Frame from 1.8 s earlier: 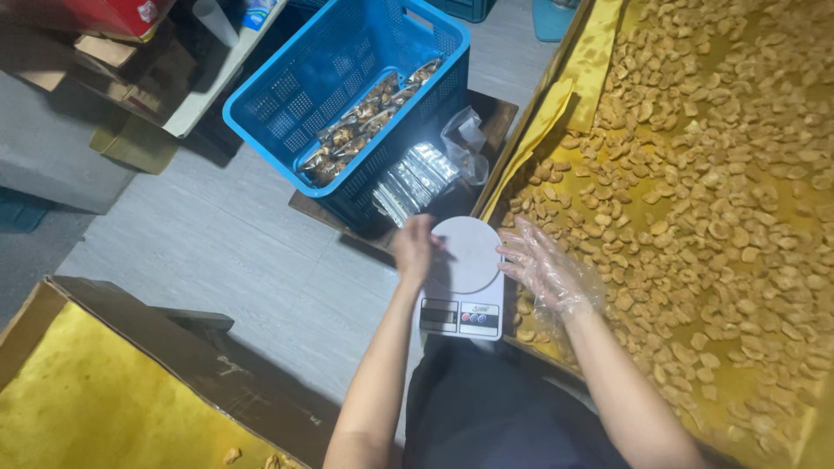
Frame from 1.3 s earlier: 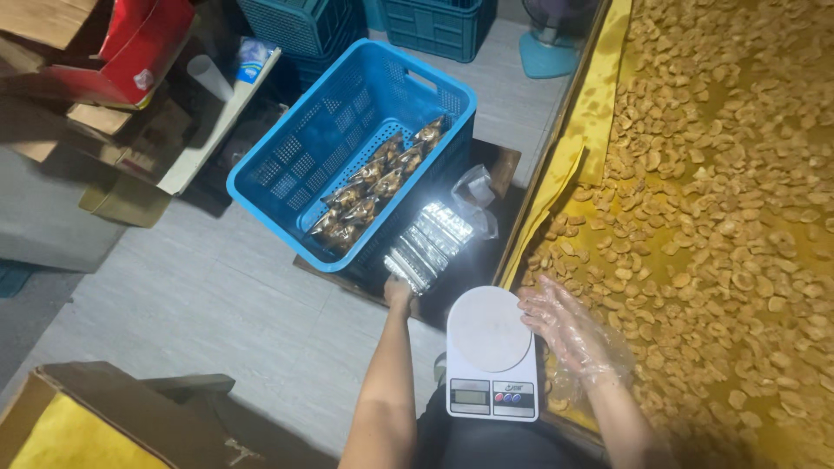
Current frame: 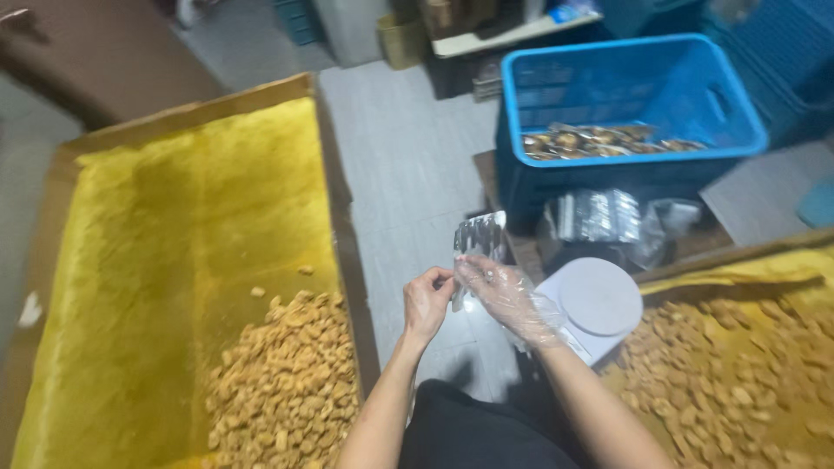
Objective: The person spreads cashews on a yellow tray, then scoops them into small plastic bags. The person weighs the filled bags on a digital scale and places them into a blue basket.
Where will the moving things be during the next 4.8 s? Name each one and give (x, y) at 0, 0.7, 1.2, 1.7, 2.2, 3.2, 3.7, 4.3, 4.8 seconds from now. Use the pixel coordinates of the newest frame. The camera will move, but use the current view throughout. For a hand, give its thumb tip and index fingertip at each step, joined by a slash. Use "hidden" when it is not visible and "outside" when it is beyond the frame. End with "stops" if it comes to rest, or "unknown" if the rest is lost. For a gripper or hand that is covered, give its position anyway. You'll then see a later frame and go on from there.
small clear plastic bag: (478, 250) (268, 368) (245, 434) (250, 455) outside outside outside (231, 466) outside
left hand: (454, 278)/(452, 277) (294, 380)/(287, 370) (281, 439)/(273, 445) (283, 460)/(279, 466) outside (300, 450)/(316, 454) outside outside/(252, 463) outside/(249, 458)
right hand: (462, 271)/(463, 260) (268, 383)/(278, 368) (255, 436)/(256, 435) (254, 456)/(257, 456) (235, 467)/(212, 436) (243, 444)/(206, 421) (245, 434)/(239, 411) outside outside

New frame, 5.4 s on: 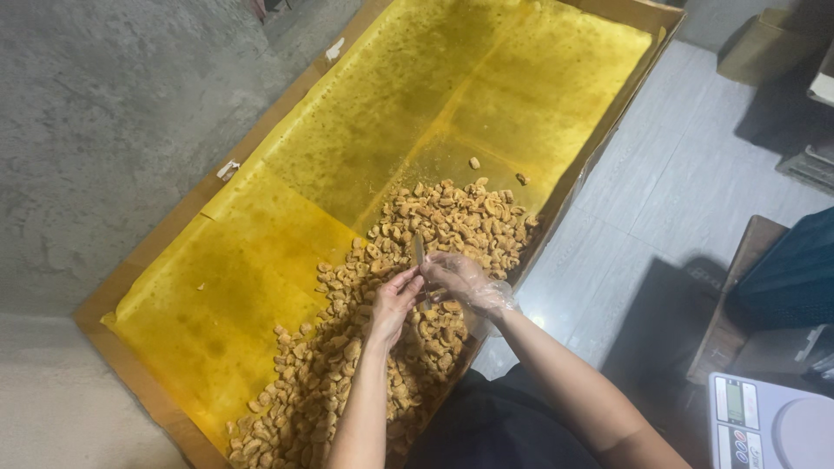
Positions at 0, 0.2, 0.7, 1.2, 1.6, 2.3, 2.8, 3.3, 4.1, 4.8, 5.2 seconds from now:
small clear plastic bag: (420, 259) (419, 258) (416, 263) (416, 271) (406, 270) (397, 281) (392, 288) (395, 271) (408, 263) (399, 263) (399, 260)
left hand: (421, 282)/(421, 268) (420, 282)/(419, 268) (419, 281)/(419, 268) (415, 283)/(414, 267) (414, 286)/(411, 272) (395, 298)/(396, 283) (406, 306)/(399, 290) (410, 293)/(400, 285) (424, 291)/(413, 278) (414, 283)/(408, 273) (413, 280)/(408, 271)
right hand: (426, 268)/(419, 271) (427, 269)/(418, 270) (426, 278)/(419, 261) (427, 279)/(422, 261) (423, 286)/(417, 270) (408, 293)/(402, 275) (407, 304)/(403, 286) (410, 292)/(405, 270) (422, 271)/(420, 271) (419, 269)/(412, 264) (417, 266)/(410, 261)

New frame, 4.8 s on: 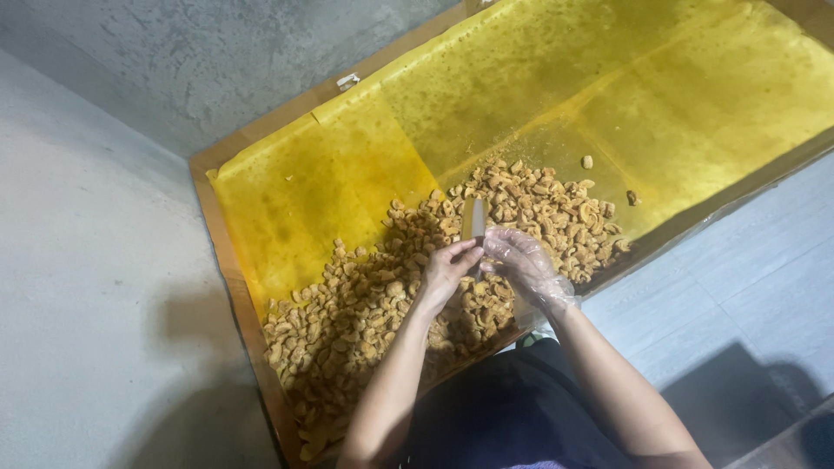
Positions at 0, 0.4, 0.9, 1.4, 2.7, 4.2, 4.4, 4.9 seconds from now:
small clear plastic bag: (474, 229) (475, 226) (474, 227) (473, 226) (468, 228) (472, 228) (468, 230) (444, 247)
left hand: (481, 254)/(477, 243) (480, 251)/(477, 241) (481, 252)/(476, 241) (484, 254)/(477, 239) (477, 256)/(474, 240) (472, 253)/(468, 245) (459, 249)/(460, 240) (436, 263)/(438, 251)
right hand: (493, 242)/(486, 235) (491, 239)/(486, 232) (485, 242)/(482, 234) (483, 247)/(480, 238) (485, 247)/(483, 237) (478, 239)/(470, 245) (471, 240)/(464, 252) (451, 242)/(447, 237)

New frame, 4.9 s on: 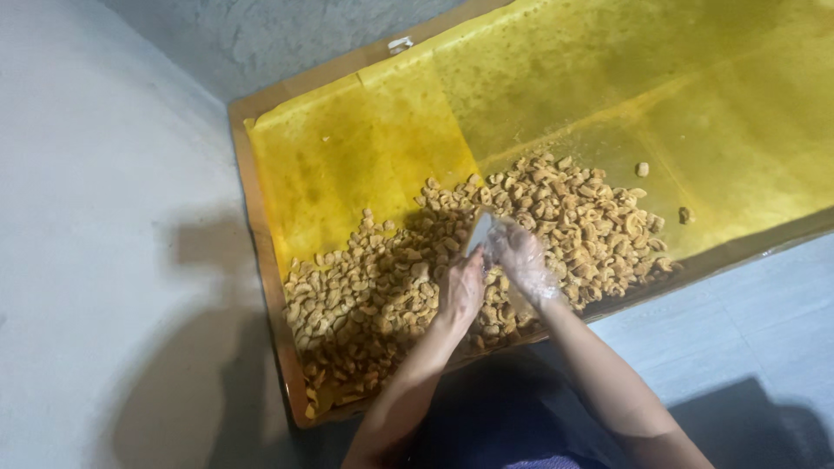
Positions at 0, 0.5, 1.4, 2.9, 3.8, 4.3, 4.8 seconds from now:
small clear plastic bag: (481, 238) (472, 231) (458, 237) (467, 230) (461, 222) stops
left hand: (468, 253)/(472, 240) (455, 273)/(439, 244) (409, 259)/(396, 241) (423, 239)/(405, 228) (411, 234)/(391, 223) (426, 235)/(407, 217) (449, 236)/(410, 219)
right hand: (492, 236)/(488, 229) (463, 251)/(467, 244) (518, 251)/(505, 242) (504, 223)/(507, 198) (507, 223)/(510, 223) (488, 239)/(479, 227) (479, 240)/(471, 232)

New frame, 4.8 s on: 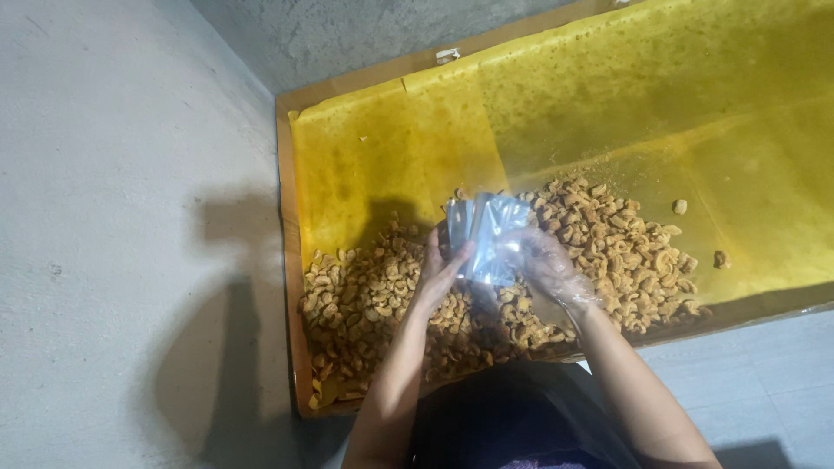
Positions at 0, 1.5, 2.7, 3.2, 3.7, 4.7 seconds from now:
small clear plastic bag: (486, 237) (510, 241) (505, 234) (479, 252) (495, 253) (513, 251)
left hand: (471, 249)/(434, 227) (498, 271)/(491, 245) (476, 260)/(480, 242) (414, 237)/(417, 238) (425, 252)/(428, 251) (440, 249)/(446, 251)
right hand: (500, 256)/(493, 248) (510, 264)/(508, 255) (496, 257)/(491, 258) (531, 259)/(516, 252) (541, 264)/(531, 259) (575, 271)/(559, 253)

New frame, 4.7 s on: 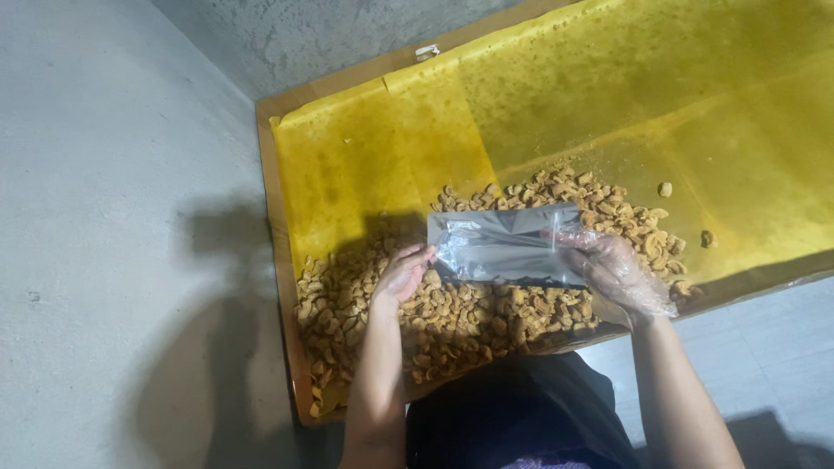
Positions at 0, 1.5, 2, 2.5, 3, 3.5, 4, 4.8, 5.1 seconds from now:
small clear plastic bag: (506, 245) (494, 239) (511, 232) (523, 230) (532, 225) (542, 227) (509, 221) (466, 229) (500, 228)
handful of cashews: hidden hidden (579, 236) (572, 221) (589, 182) (548, 223) (503, 223) (463, 232) (495, 232)
handful of cashews: hidden hidden hidden hidden hidden hidden hidden (526, 257) (567, 206)
left hand: (432, 247)/(438, 249) (479, 258)/(489, 216) (504, 246)/(504, 206) (521, 245)/(519, 208) (547, 249)/(533, 212) (538, 250)/(532, 208) (506, 233)/(504, 197) (469, 245)/(460, 201) (498, 250)/(493, 205)
right hand: (568, 261)/(551, 244) (571, 252)/(593, 201) (561, 266)/(549, 229) (565, 232)/(566, 211) (595, 185)/(586, 171) (571, 190)/(584, 173) (564, 247)/(573, 228) (509, 277)/(510, 251) (554, 219)/(557, 201)

